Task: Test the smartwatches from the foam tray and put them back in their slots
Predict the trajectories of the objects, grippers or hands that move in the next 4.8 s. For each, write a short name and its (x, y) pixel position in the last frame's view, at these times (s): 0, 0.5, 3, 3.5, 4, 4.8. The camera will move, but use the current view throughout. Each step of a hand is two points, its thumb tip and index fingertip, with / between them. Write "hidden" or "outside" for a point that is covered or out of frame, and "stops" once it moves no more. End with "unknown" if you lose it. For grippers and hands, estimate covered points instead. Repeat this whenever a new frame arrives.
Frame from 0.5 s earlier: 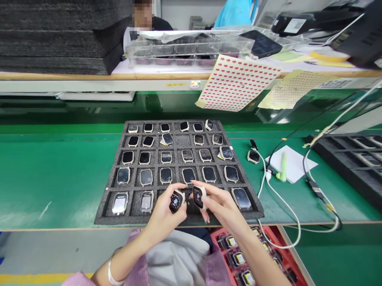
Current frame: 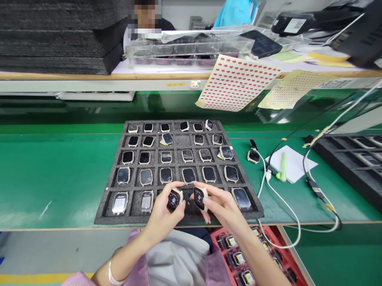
smartwatch with pale metal case: (200, 198) (200, 195) hidden (209, 200) (222, 199) (213, 208)
left hand: (184, 200)/(183, 184) (177, 195)/(180, 180) unknown

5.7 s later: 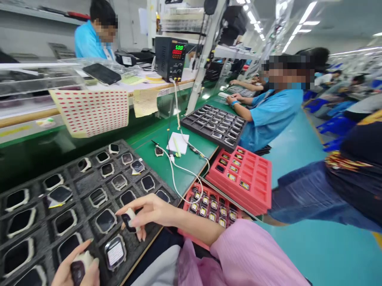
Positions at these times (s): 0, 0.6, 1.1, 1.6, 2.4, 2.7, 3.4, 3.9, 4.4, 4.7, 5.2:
smartwatch with pale metal case: hidden (86, 257) (97, 243) (100, 247) (93, 250) (90, 253) (88, 254) (88, 275) (86, 275) (87, 280) (87, 280)
smartwatch with pale metal case: (130, 220) (129, 214) (128, 211) (129, 214) (139, 215) (143, 216) stops
smartwatch with pale metal case: (163, 197) (163, 197) (163, 197) (163, 197) (163, 197) (163, 197) (158, 193) (165, 197) (164, 192) (160, 181) (131, 184)
right hand: (133, 227)/(117, 214) (126, 216)/(116, 207) (124, 213)/(113, 204) (124, 215)/(114, 200) (140, 223)/(121, 211) (143, 203)/(142, 196) (148, 199)/(155, 187) (155, 206)/(161, 195) (153, 199)/(157, 193) (150, 184)/(150, 175) (125, 187)/(120, 175)

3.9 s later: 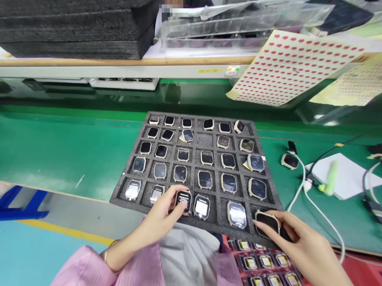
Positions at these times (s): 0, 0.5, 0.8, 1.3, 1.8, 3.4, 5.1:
smartwatch with pale metal case: (267, 223) (286, 225) (292, 210) (262, 183) (216, 148) (213, 154) (230, 171)
smartwatch with pale metal case: (139, 164) (139, 164) (139, 164) (145, 166) (178, 141) (174, 152) hidden
left hand: (185, 201)/(188, 189) (191, 211)/(188, 190) (185, 205)/(179, 181) (153, 163)/(150, 161) (188, 136)/(187, 131) (179, 154)/(185, 142) unknown
right hand: (257, 221)/(264, 216) (277, 221)/(281, 219) (287, 205)/(286, 193) (267, 184)/(257, 165) (223, 146)/(210, 133) (215, 158)/(206, 146) (222, 170)/(205, 153)

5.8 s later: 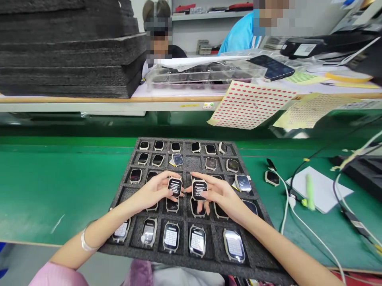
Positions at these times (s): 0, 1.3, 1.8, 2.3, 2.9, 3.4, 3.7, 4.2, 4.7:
smartwatch with pale metal case: (199, 189) (257, 249) (264, 266) stops
smartwatch with pale metal case: (174, 187) (167, 191) (148, 183) (120, 205) (120, 211) stops
smartwatch with pale metal case: (152, 206) (152, 206) (152, 206) (152, 206) (148, 214) (159, 209) (169, 178) (169, 183) (168, 187)
smartwatch with pale metal case: (251, 208) (251, 208) (251, 208) (251, 208) (252, 220) (250, 219) (220, 179) (198, 175) (202, 188)
left hand: (178, 192)/(182, 178) (180, 186)/(179, 180) (161, 195)/(161, 175) (129, 200)/(133, 195) (149, 212)/(149, 212) (163, 202)/(162, 201) (175, 167)/(179, 162) unknown
right hand: (199, 191)/(190, 172) (265, 256)/(247, 224) (254, 203)/(245, 196) (245, 207)/(242, 201) (249, 222)/(243, 209) (244, 216)/(244, 211) (218, 177)/(214, 178) (202, 177)/(193, 162) (207, 188)/(195, 176)

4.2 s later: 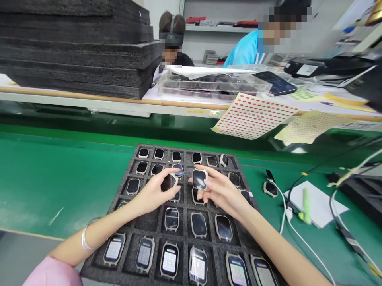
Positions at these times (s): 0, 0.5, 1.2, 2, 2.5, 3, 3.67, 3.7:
smartwatch with pale metal case: (199, 180) (203, 191) (201, 194) (202, 192) (203, 190) (202, 193) stops
right hand: (204, 181)/(196, 167) (209, 192)/(197, 180) (207, 194)/(199, 183) (206, 195)/(199, 183) (206, 193)/(201, 181) (206, 193)/(197, 179) (200, 193)/(193, 177) (200, 193)/(193, 177)

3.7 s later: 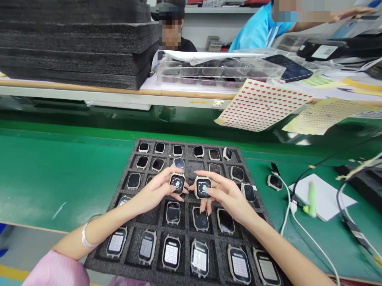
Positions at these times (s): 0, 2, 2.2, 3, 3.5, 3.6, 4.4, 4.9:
smartwatch with pale metal case: (177, 184) (176, 192) (176, 192) (175, 191) (174, 191) (174, 189) stops
smartwatch with pale metal case: (226, 221) (230, 228) (233, 215) (226, 202) (208, 193) (207, 193) (203, 198) (204, 196)
left hand: (176, 187)/(185, 171) (186, 202)/(186, 180) unknown
right hand: (203, 188)/(195, 172) (222, 226)/(220, 223) (215, 212)/(214, 208) (225, 200)/(202, 180) (214, 191)/(199, 173) (212, 192)/(198, 175) (208, 197)/(192, 180) (207, 195)/(192, 179)

